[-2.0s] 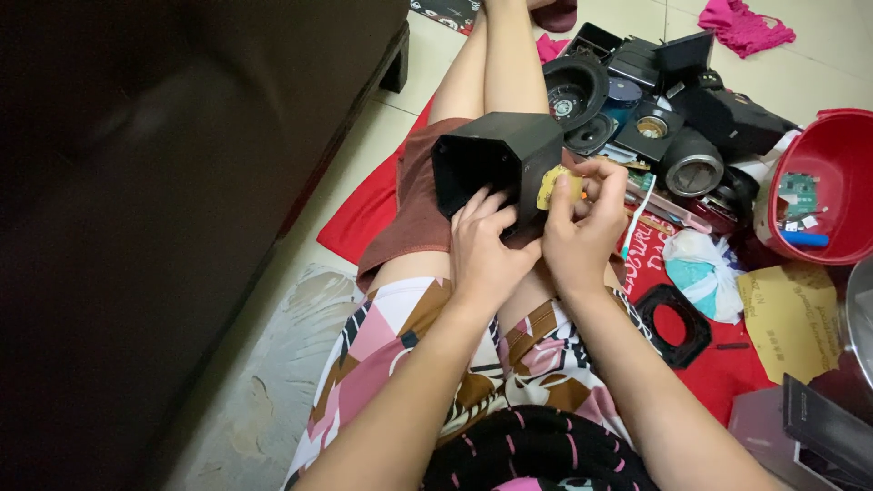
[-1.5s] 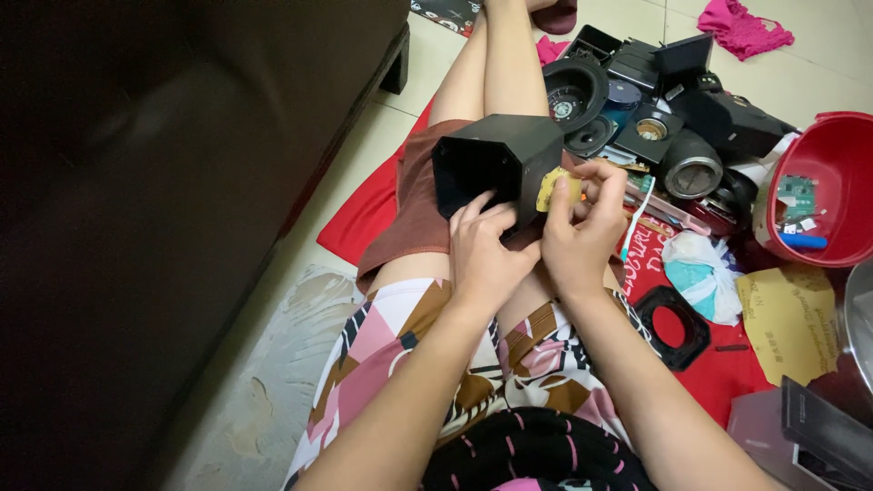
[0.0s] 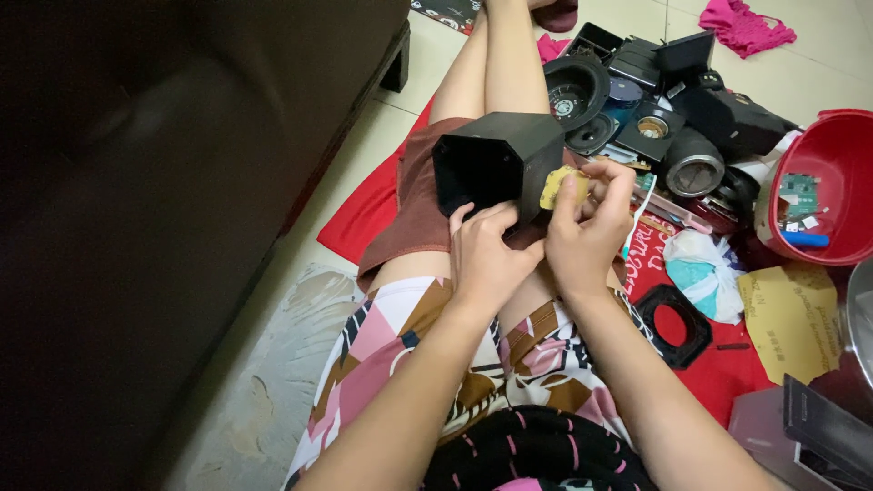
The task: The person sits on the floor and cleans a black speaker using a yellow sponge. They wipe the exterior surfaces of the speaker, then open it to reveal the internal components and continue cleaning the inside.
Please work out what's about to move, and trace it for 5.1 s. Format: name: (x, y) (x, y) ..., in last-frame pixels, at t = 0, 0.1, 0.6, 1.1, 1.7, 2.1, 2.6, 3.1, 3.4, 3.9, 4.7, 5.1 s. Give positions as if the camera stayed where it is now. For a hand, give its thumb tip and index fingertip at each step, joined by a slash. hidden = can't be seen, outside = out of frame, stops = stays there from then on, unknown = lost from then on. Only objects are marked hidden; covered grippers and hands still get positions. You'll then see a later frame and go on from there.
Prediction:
black speaker housing: (498, 166) (497, 167) (498, 167) (498, 168) (498, 168) (499, 168) (497, 169) (498, 169) (504, 175) stops
yellow sponge: (562, 188) (561, 189) (559, 186) (554, 190) (555, 191) (565, 186) (560, 189) (558, 190) (562, 185) (534, 175) (571, 185) (566, 195)
left hand: (552, 236)/(537, 225) (554, 235)/(535, 227) (553, 233)/(534, 228) (548, 236)/(533, 225) (553, 233)/(535, 226) (555, 234)/(531, 235) (554, 234)/(529, 235) (552, 235)/(525, 239) (549, 239)/(525, 240) (540, 249)/(517, 253) stops
right hand: (578, 176)/(588, 167) (577, 177)/(588, 168) (569, 177)/(583, 168) (563, 182)/(575, 173) (566, 179)/(580, 171) (579, 176)/(591, 168) (573, 178)/(586, 170) (570, 179)/(582, 172) (572, 172)/(581, 165) (533, 156)/(546, 162) (568, 180)/(576, 174) (559, 200)/(571, 195)

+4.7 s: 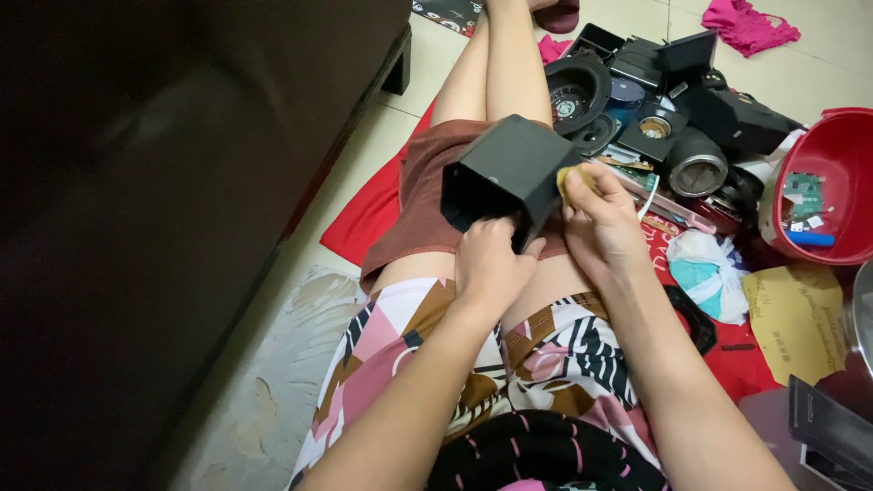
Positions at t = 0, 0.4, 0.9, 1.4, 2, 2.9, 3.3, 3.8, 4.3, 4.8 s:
yellow sponge: (570, 180) (565, 191) (573, 181) (566, 191) (565, 189) (564, 187) (568, 183) (571, 184) (568, 187) (551, 189)
left hand: (540, 251)/(517, 244) (536, 247)/(514, 245) (536, 245)/(516, 245) (536, 245)/(516, 243) (536, 243)/(514, 241) (533, 245)/(513, 244) (534, 244)/(512, 245) (536, 244)/(514, 245) (535, 242)/(515, 247) (532, 187)/(527, 198)
right hand: (567, 176)/(575, 169) (558, 196)/(570, 190) (570, 180)/(578, 174) (562, 190)/(572, 191) (559, 191)/(574, 191) (562, 191)/(575, 189) (558, 184)/(570, 181) (564, 183)/(573, 181) (562, 186)/(573, 184) (553, 186)/(561, 185)

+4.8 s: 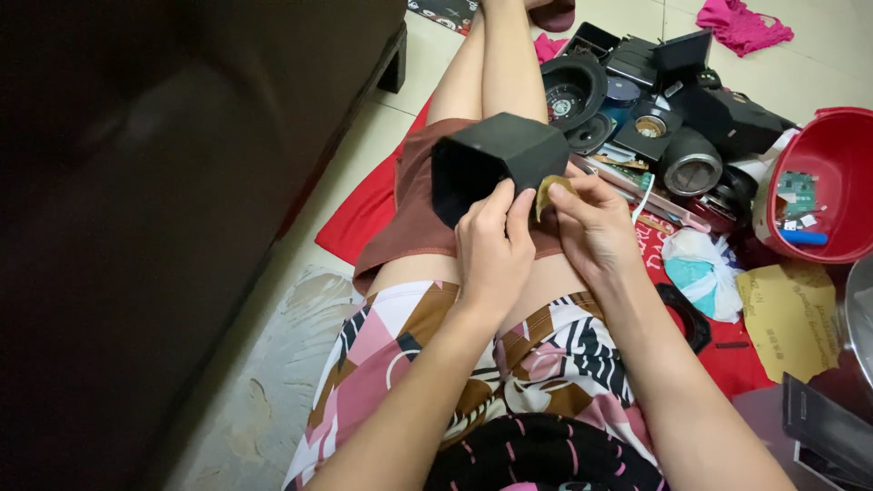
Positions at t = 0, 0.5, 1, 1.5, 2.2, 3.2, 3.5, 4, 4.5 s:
yellow sponge: (548, 192) (527, 202) (531, 205) (517, 215) (526, 213) (524, 212) (538, 207) (530, 207) (549, 197)
left hand: (530, 190)/(524, 201) (517, 228)/(513, 215) (504, 225)/(507, 229) (499, 247)/(500, 233) stops
right hand: (551, 189)/(558, 188) (523, 198)/(541, 189) (536, 196)/(549, 194) (519, 196)/(531, 200) (529, 190)/(542, 206) (527, 190)/(540, 209) (544, 185)/(557, 202) (535, 185)/(546, 204) (561, 175)/(567, 193)

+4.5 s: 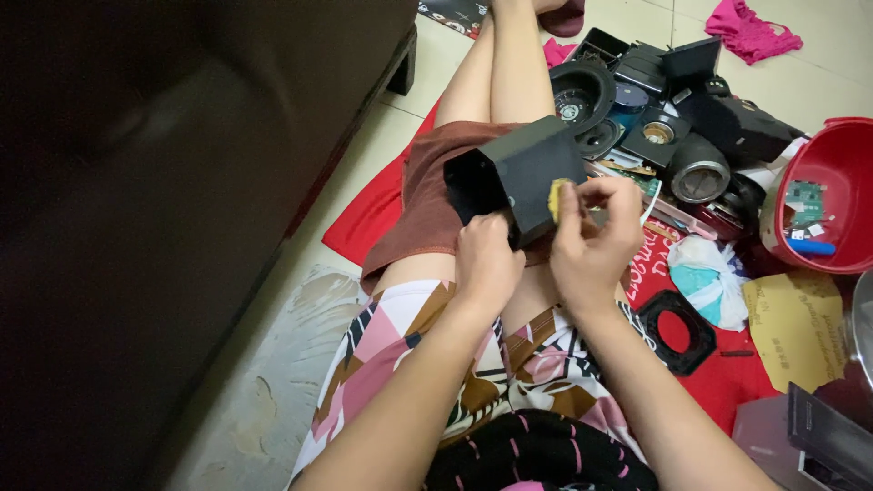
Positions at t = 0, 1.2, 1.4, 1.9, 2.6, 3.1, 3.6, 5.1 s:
black speaker housing: (514, 176) (513, 177) (512, 184) (536, 138) (518, 157) stops
yellow sponge: (558, 199) (572, 200) (576, 200) (579, 196) (544, 191) (545, 199) (533, 212) (552, 198)
left hand: (513, 250)/(504, 238) (514, 254)/(506, 239) (523, 258)/(512, 240) (540, 196)/(545, 169) (508, 197)/(532, 208) (510, 198)/(532, 206) (509, 195)/(532, 213) (510, 196)/(530, 201)
right hand: (569, 177)/(576, 195) (582, 180)/(591, 194) (581, 181)/(589, 193) (590, 182)/(600, 188) (548, 186)/(553, 185) (551, 191)/(561, 193) (538, 206)/(547, 206) (554, 192)/(565, 192)

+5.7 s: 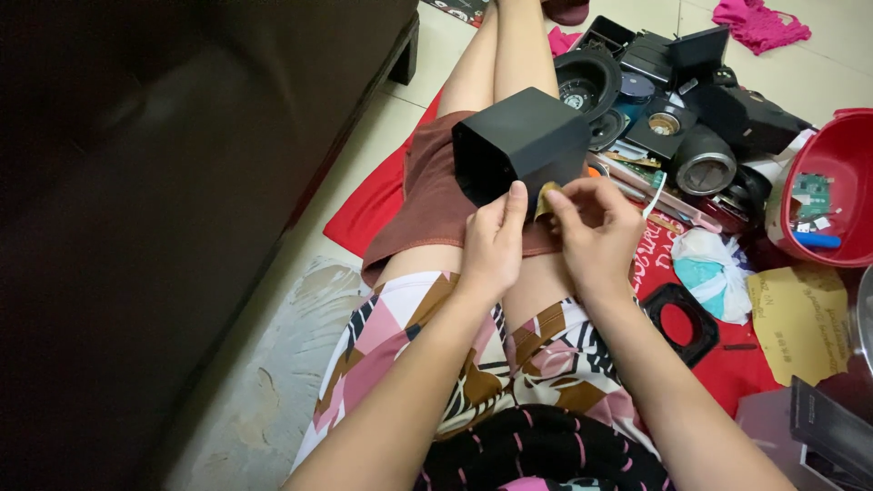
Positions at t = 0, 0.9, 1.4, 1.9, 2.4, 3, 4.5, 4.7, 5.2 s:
black speaker housing: (520, 150) (520, 149) (520, 151) (520, 150) (521, 153) (515, 161) (513, 182) (521, 182) (510, 164)
yellow sponge: (546, 199) (538, 204) (553, 195) (533, 207) (569, 176) (546, 142) (676, 238) stops
brown towel: (442, 206) (442, 206) (442, 206) (442, 206) (442, 206) (442, 206) (442, 206) (442, 206) (568, 222)
left hand: (515, 189)/(536, 197) (517, 189)/(538, 201) (513, 189)/(538, 203) (513, 189)/(535, 201) (517, 191)/(539, 206) (493, 190)/(527, 219) (566, 192)/(519, 205) (570, 191)/(538, 205) (573, 206)/(541, 211)
right hand: (550, 192)/(561, 193) (543, 195)/(551, 197) (559, 189)/(565, 191) (538, 197)/(546, 202) (579, 169)/(585, 174) (551, 114)/(567, 130) (685, 236)/(689, 234) (675, 269)/(695, 250) (650, 203)/(649, 200)

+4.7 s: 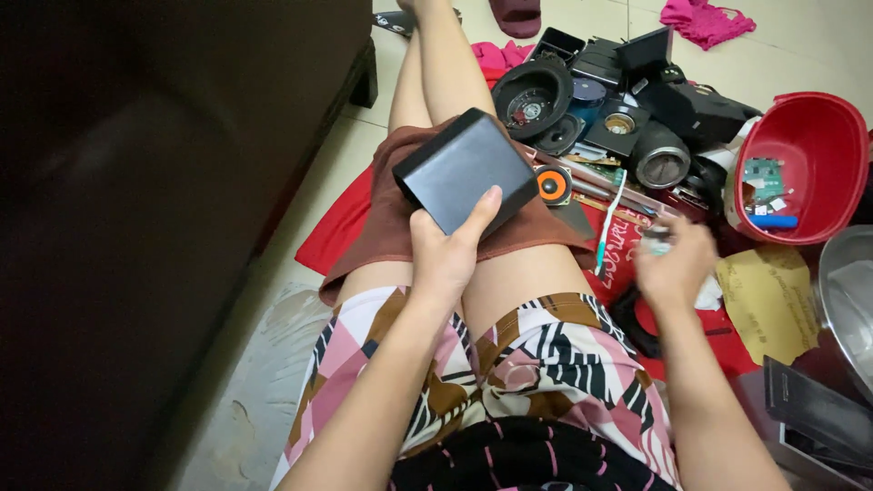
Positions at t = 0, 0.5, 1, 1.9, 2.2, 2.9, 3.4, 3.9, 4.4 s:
black speaker housing: (465, 177) (454, 161) (483, 179) (452, 136) (405, 143) (407, 164) (368, 157) (382, 168) (390, 166)
yellow sponge: (635, 216) (624, 215) (609, 213) (609, 213) (609, 213) (609, 213) hidden hidden hidden
brown towel: (507, 229) (519, 211) (398, 192) (448, 227) (450, 196) (460, 167) (504, 208) (488, 219) (488, 219)
left hand: (510, 182)/(486, 199) (517, 196)/(490, 204) (535, 225)/(514, 209) (374, 179)/(372, 148) (381, 158)/(399, 147) (400, 175)/(411, 164) (318, 175)/(389, 147) (330, 165)/(391, 166) (344, 158)/(401, 167)
right hand: (642, 246)/(658, 226) (602, 185)/(602, 182) (520, 90)/(482, 84) (538, 97)/(522, 113) (482, 112)/(475, 117) (446, 187)/(437, 166) (665, 256)/(657, 248) (512, 181)/(521, 180) (577, 187)/(580, 186)

